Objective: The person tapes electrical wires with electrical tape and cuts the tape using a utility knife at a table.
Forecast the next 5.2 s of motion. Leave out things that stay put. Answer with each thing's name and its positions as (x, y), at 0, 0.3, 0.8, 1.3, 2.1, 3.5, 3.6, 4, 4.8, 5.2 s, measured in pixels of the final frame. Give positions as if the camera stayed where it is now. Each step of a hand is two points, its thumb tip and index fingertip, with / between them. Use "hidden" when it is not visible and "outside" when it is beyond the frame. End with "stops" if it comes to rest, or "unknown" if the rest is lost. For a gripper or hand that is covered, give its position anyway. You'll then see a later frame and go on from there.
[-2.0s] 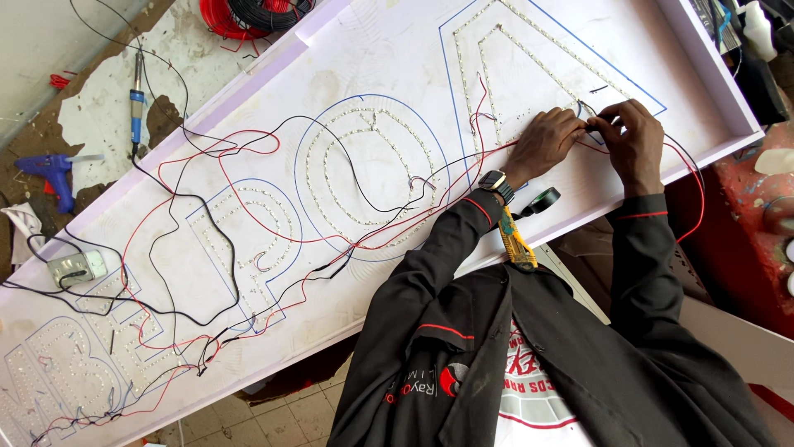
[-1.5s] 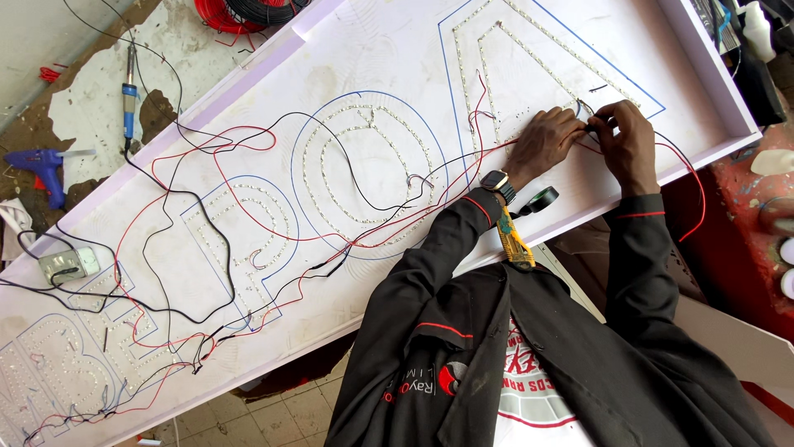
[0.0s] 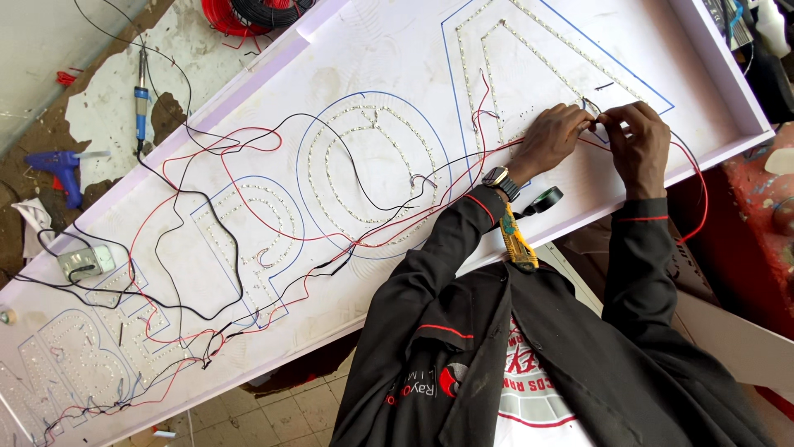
roll of black electrical tape: (547, 199) (547, 199) (547, 199) (547, 199) (547, 199) (552, 204) (551, 213) (557, 181) (433, 245) (415, 260)
left hand: (587, 123)/(592, 124) (584, 128)/(586, 131) (593, 129)/(584, 119) (587, 130)/(594, 124) (592, 126)/(593, 123) (520, 181)/(530, 174) (511, 190)/(522, 184) (489, 189)/(516, 187) (406, 227)/(413, 221) (359, 261)/(360, 261)
right hand: (600, 113)/(603, 118) (597, 117)/(603, 119) (601, 116)/(615, 110) (619, 132)/(614, 117) (603, 124)/(605, 125) (534, 217)/(545, 209) (535, 226)/(549, 216) (545, 213)/(554, 194) (426, 261)/(428, 251) (398, 282)/(398, 260)

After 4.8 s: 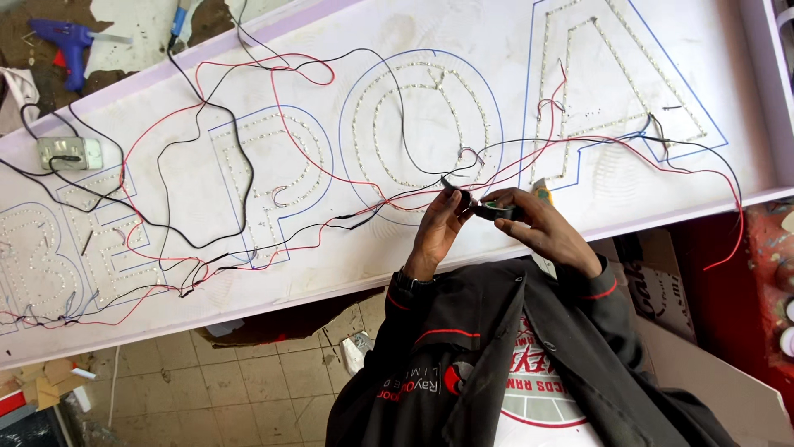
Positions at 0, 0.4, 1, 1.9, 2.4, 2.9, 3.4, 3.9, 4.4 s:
roll of black electrical tape: (496, 211) (461, 226) (400, 243) (382, 233) stops
yellow and green utility knife: (542, 194) (542, 194) (542, 194) (542, 194) (542, 194) (542, 194) (499, 212) (365, 248) (361, 250)
left hand: (457, 193)/(463, 190) (406, 214)/(405, 215) (346, 244)/(349, 246) (316, 248)/(311, 257) (377, 273)/(368, 242) (384, 277)/(370, 240) (378, 277)/(359, 236) (368, 272)/(358, 241) (367, 269)/(361, 239)
right hand: (494, 222)/(495, 213) (445, 242)/(445, 223) (376, 249)/(387, 244) (370, 238)/(381, 237) (367, 239)/(386, 228) (420, 236)/(442, 224) (495, 224)/(503, 225) (361, 259)/(383, 257) (354, 257)/(381, 260)

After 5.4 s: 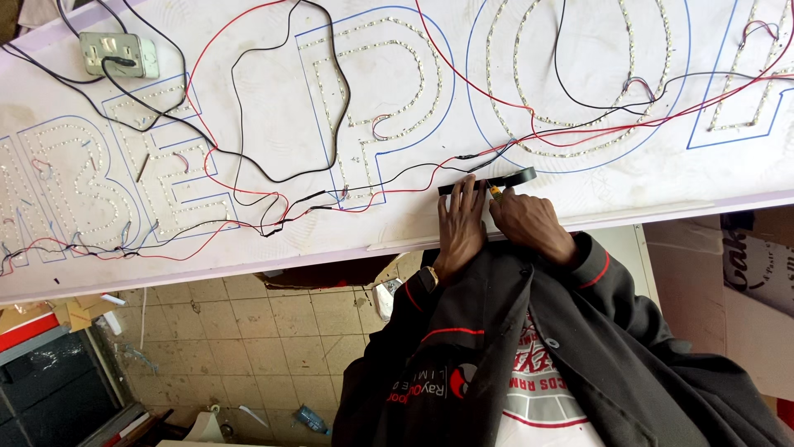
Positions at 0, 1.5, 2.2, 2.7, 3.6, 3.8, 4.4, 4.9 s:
roll of black electrical tape: (522, 176) (522, 176) (513, 181) (512, 184) (517, 184) (520, 183) (530, 180) (538, 178)
yellow and green utility knife: (499, 194) (572, 189) (602, 193) stops
short strip of black tape: hidden hidden hidden (467, 188) (492, 178) (527, 185) (671, 156) outside
left hand: (478, 222)/(483, 181) (437, 197)/(438, 190) (441, 196)/(441, 192) (443, 196)/(444, 195) (488, 186)/(482, 182) (528, 184)/(516, 174) (669, 157)/(664, 151) outside
right hand: (487, 202)/(509, 207) (528, 204)/(537, 180) (513, 208)/(511, 173) (512, 204)/(514, 183) (511, 199)/(514, 170) (539, 194)/(536, 179) (675, 168)/(671, 164) outside

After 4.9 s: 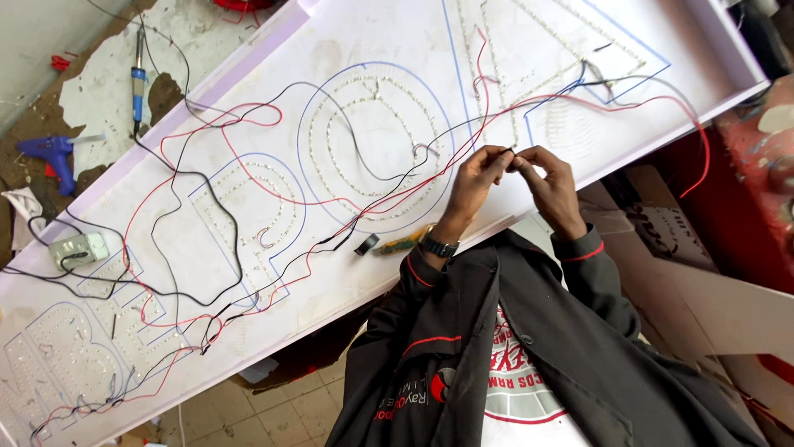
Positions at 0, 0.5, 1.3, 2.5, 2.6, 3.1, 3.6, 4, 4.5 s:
short strip of black tape: (511, 159) (648, 105) (642, 64) (624, 93) (623, 96) (619, 102) (604, 93) (612, 101) (609, 99)
red electrical wire: (589, 104) (572, 102) (610, 62) (608, 78) (609, 79) (611, 87) (597, 87) stops
left hand: (508, 155)/(508, 154) (629, 118)/(636, 94) (617, 67)/(637, 54) (619, 75)/(623, 72) (619, 76)/(622, 74) (609, 86)/(617, 86) (596, 87)/(602, 91) (586, 102)/(591, 110) (603, 117)/(600, 95)
right hand: (510, 159)/(509, 158) (649, 108)/(640, 113) (644, 65)/(643, 65) (625, 87)/(625, 83) (625, 88)/(624, 91) (598, 201)/(591, 173) (605, 100)/(604, 82) (614, 94)/(604, 85) (602, 88)/(604, 82)

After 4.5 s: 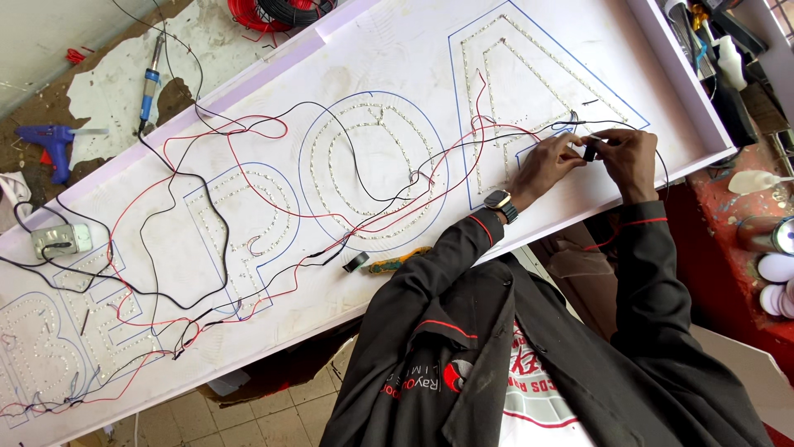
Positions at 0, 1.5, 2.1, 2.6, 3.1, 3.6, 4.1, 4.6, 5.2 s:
short strip of black tape: (591, 150) (581, 153) (577, 148) (578, 152) (579, 162) (582, 161) (587, 156) (586, 149) (582, 167)
red electrical wire: (583, 143) (574, 159) stops
left hand: (585, 166)/(583, 146) (558, 162)/(566, 166) (574, 164)/(570, 163) (577, 165)/(577, 162) (571, 158)/(570, 166) (571, 157)/(577, 164) (575, 168)/(573, 168) (576, 164)/(577, 162) (567, 160)/(573, 170)
right hand: (585, 140)/(587, 135) (597, 145)/(598, 145) (584, 131)/(584, 130) (580, 141)/(582, 135) (595, 171)/(572, 154) (577, 164)/(582, 160) (583, 153)/(589, 163) (580, 151)/(584, 165) (588, 163)/(581, 158)

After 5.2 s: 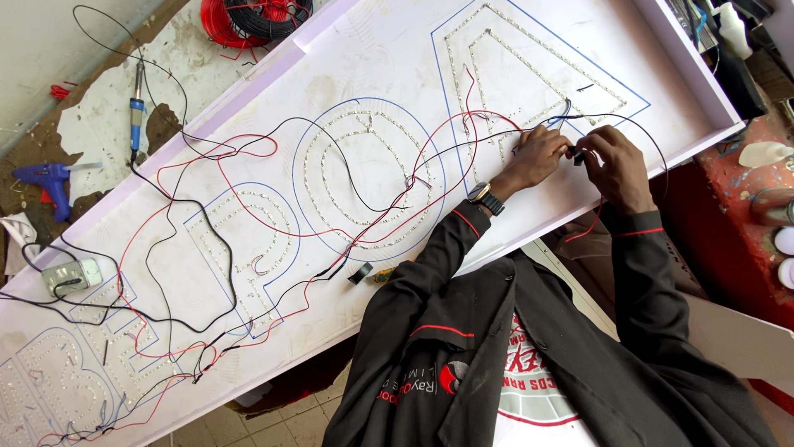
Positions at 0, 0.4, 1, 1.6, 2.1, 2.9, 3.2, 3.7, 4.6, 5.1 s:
short strip of black tape: (578, 156) (576, 147) (573, 143) (568, 149) (568, 143) (569, 150) (567, 148) (568, 151) (565, 153) (572, 154)
left hand: (562, 148)/(570, 157) (561, 150)/(572, 151) (568, 152)/(573, 138) (559, 146)/(567, 147) (563, 144)/(570, 140) (561, 144)/(569, 146) (560, 146)/(564, 154) (564, 153)/(560, 156) (561, 150)/(557, 157) (561, 148)/(563, 154)
right hand: (585, 151)/(577, 148) (577, 141)/(580, 141) (568, 135)/(574, 150) (593, 149)/(582, 138) (564, 147)/(571, 156) (562, 169)/(567, 146) (567, 146)/(573, 149) (567, 148)/(574, 142) (569, 143)/(573, 159) (560, 154)/(578, 156)

